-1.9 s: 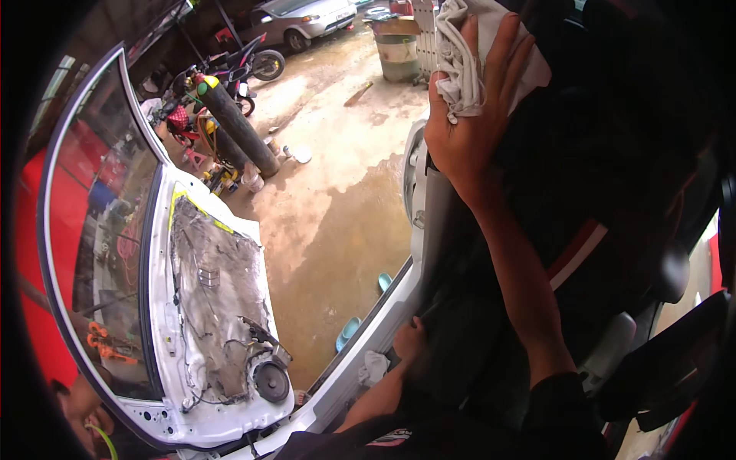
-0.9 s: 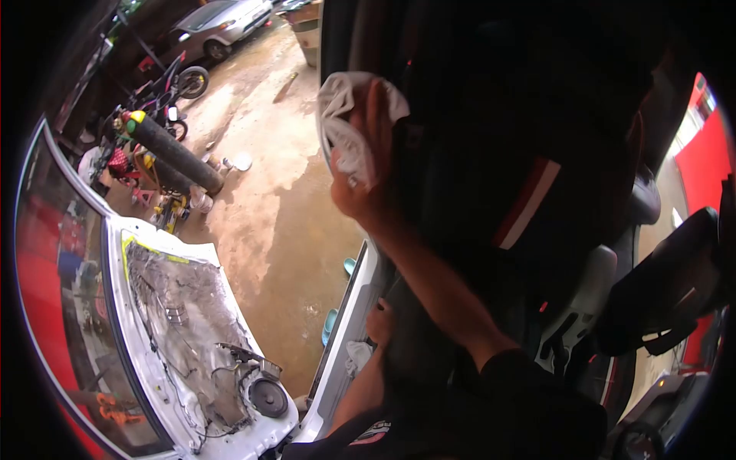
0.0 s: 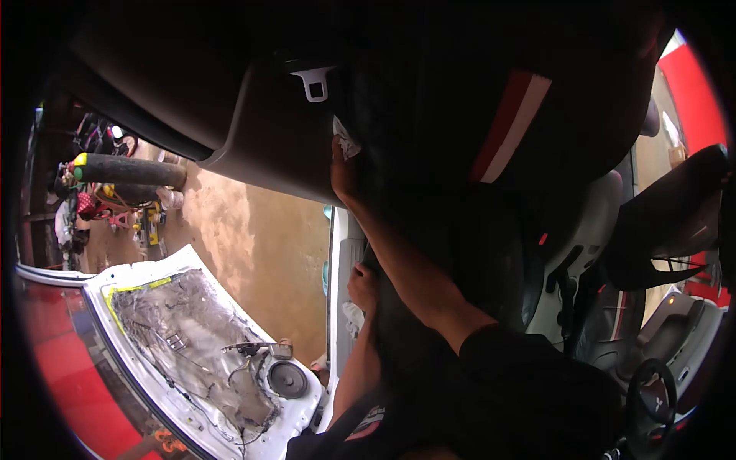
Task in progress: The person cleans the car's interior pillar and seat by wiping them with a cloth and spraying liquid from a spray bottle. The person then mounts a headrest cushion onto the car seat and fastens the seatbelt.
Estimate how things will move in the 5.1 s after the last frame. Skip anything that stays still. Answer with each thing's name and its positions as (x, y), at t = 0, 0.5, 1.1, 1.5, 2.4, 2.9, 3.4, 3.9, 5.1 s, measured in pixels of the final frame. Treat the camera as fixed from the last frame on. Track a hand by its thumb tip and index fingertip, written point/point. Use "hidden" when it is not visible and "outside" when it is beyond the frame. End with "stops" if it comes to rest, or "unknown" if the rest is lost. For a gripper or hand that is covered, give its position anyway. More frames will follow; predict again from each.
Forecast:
white cleaning cloth: (346, 138) (356, 155) (343, 206) (347, 207) (402, 171) (430, 179) (428, 182) stops
left hand: (357, 263)/(362, 269) (358, 262)/(363, 271) (358, 263)/(364, 273) (357, 263)/(363, 273) (356, 262)/(360, 270) (387, 200)/(364, 197) (367, 212)/(367, 209) (375, 186)/(367, 174) (316, 248)/(312, 250)
right hand: (334, 137)/(343, 127) (348, 153)/(360, 148) (337, 173)/(322, 183) (336, 174)/(322, 182) (423, 158)/(413, 150) (446, 166)/(437, 158) (441, 171)/(433, 163) (440, 176)/(433, 169) (435, 178)/(429, 174)

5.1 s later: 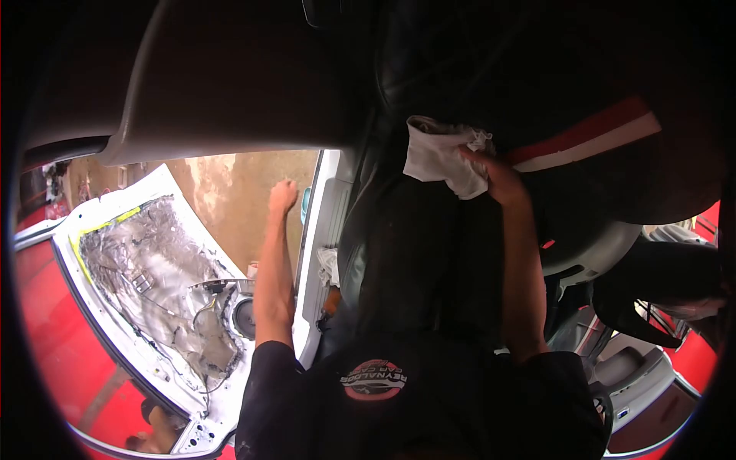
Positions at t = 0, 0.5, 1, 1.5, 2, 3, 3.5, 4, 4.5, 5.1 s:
white cleaning cloth: (446, 155) (445, 156) (444, 156) (443, 157) (444, 154) (441, 146) (447, 147) (445, 137) (449, 150) (445, 152)
left hand: (298, 184)/(294, 184) (316, 214)/(313, 219) (350, 155)/(357, 161) (349, 163)/(355, 171) (333, 212)/(336, 218) (408, 210)/(403, 209) (435, 192)/(422, 166) (469, 195)/(459, 165) (453, 183)/(448, 182) (446, 185)/(448, 175)
right hand: (460, 150)/(451, 140) (461, 148)/(452, 140) (457, 152)/(449, 145) (456, 154)/(450, 143) (460, 152)/(452, 142) (458, 140)/(445, 130) (467, 138)/(447, 131) (461, 139)/(441, 135) (454, 143)/(438, 140) (440, 138)/(433, 129)

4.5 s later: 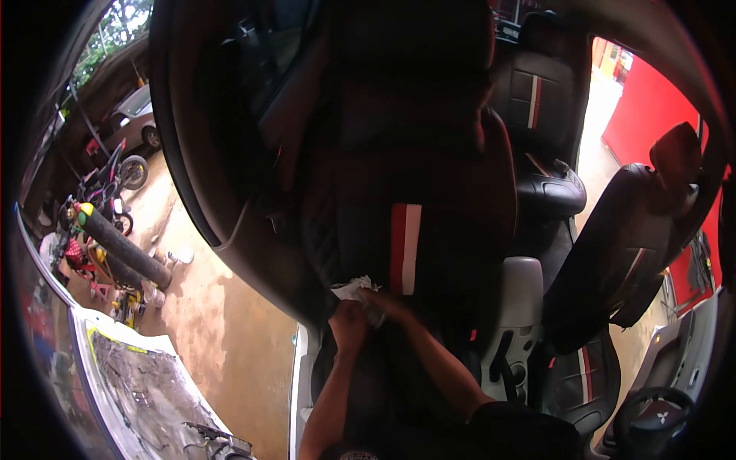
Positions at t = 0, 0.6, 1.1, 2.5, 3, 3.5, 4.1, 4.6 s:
white cleaning cloth: (357, 293) (358, 297) (359, 300) (283, 205) (377, 165) (452, 153) (434, 229) (395, 308)
black headrest cushion: (408, 113) (408, 113) (408, 113) (402, 150) (422, 155) (390, 112) (412, 123) (416, 111)
left hand: (358, 305)/(357, 307) (357, 309)/(357, 304) (377, 318)/(357, 295) (311, 222)/(287, 192) (375, 186)/(386, 157) (446, 171)/(455, 141) (421, 250)/(436, 222) (382, 314)/(389, 302)
right hand: (360, 290)/(357, 296) (356, 293)/(354, 292) (351, 326)/(353, 315) (482, 166)/(482, 158) (510, 163)/(478, 163) (511, 132)/(485, 126) (502, 124)/(482, 125) (439, 137)/(478, 132)

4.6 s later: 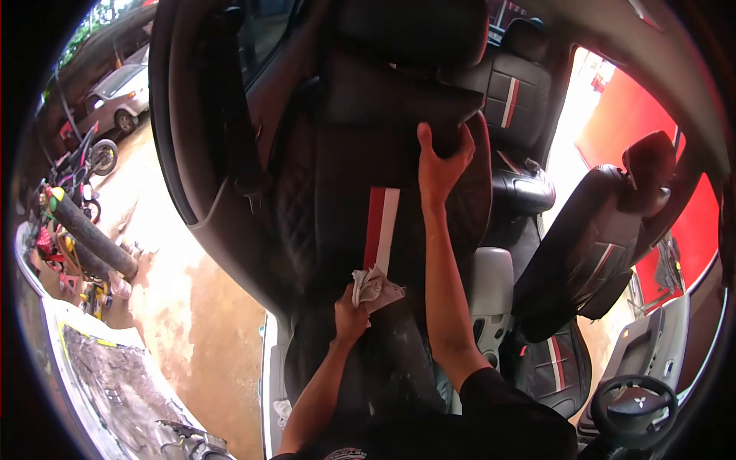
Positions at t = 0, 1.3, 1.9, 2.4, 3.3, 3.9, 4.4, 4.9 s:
white cleaning cloth: (375, 290) (375, 290) (369, 280) (393, 361) (393, 392) stops
black headrest cushion: (397, 101) (403, 110) (414, 144) (405, 149) (380, 118) (385, 79) (412, 55) (423, 56)
left hand: (357, 300)/(364, 287) (356, 300)/(361, 286) (364, 292)/(354, 284) (377, 381)/(388, 358) (328, 127)/(352, 103) (369, 70)/(368, 58) (395, 35)/(404, 30) (385, 46)/(405, 40)
right hand: (424, 124)/(460, 123) (439, 125)/(409, 118) (448, 172)/(430, 150) (445, 171)/(425, 147) (412, 162)/(411, 136) (482, 73)/(471, 67) (513, 13)/(501, 9) outside

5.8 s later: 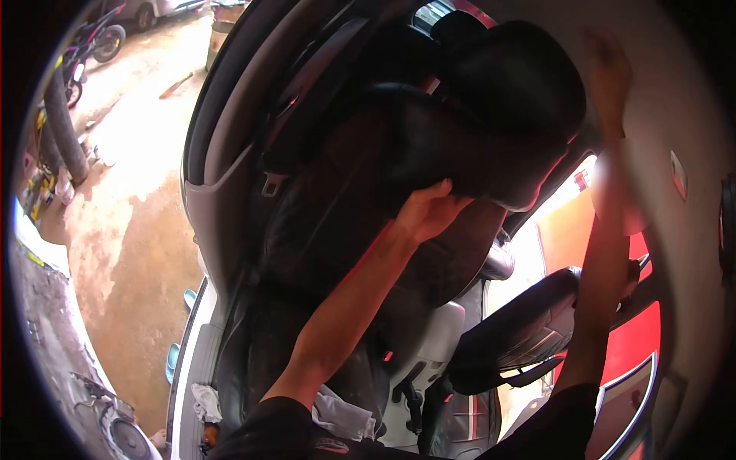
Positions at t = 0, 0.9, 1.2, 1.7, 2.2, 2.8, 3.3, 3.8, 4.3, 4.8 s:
black headrest cushion: (474, 155) (450, 128) (468, 101) (592, 128) (550, 179) (461, 192) (469, 148) (501, 92) (490, 85) (466, 100)
left hand: (447, 181)/(466, 157) (432, 152)/(452, 139) (440, 118)/(456, 109) (615, 111)/(604, 108) (555, 241)/(576, 175) (484, 188)/(479, 182) (485, 82)/(475, 77) (495, 6)/(492, 5) (471, 22)/(460, 24) (449, 17)/(434, 28)
right hand: (575, 40)/(576, 32) (416, 59)/(413, 56) (446, 19)/(447, 14) (606, 83)/(596, 72) (608, 157)/(591, 144) (534, 174)/(542, 184) (540, 149)/(553, 171) (607, 130)/(594, 126) (583, 120)/(571, 114) (557, 129)/(551, 128)

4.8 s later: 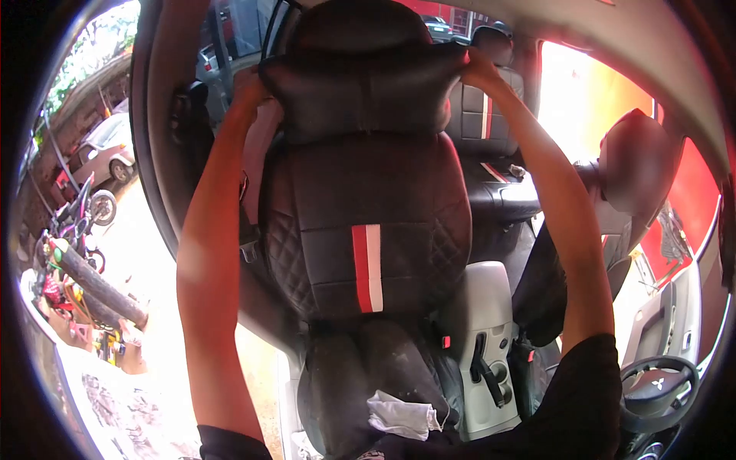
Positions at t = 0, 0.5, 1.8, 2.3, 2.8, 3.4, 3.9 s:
black headrest cushion: (363, 90) (366, 95) (366, 116) stops
left hand: (274, 58)/(279, 70) (275, 78)/(272, 76) (319, 87)/(295, 52) (286, 200)/(284, 187) (324, 363)/(317, 349) (344, 365)/(324, 342) (344, 354)/(327, 335)
right hand: (438, 52)/(443, 53) (448, 62)/(441, 60) (398, 75)/(411, 40) (444, 146)/(445, 136) (367, 338)/(366, 334) (472, 255)/(468, 250) (479, 67)/(460, 60)

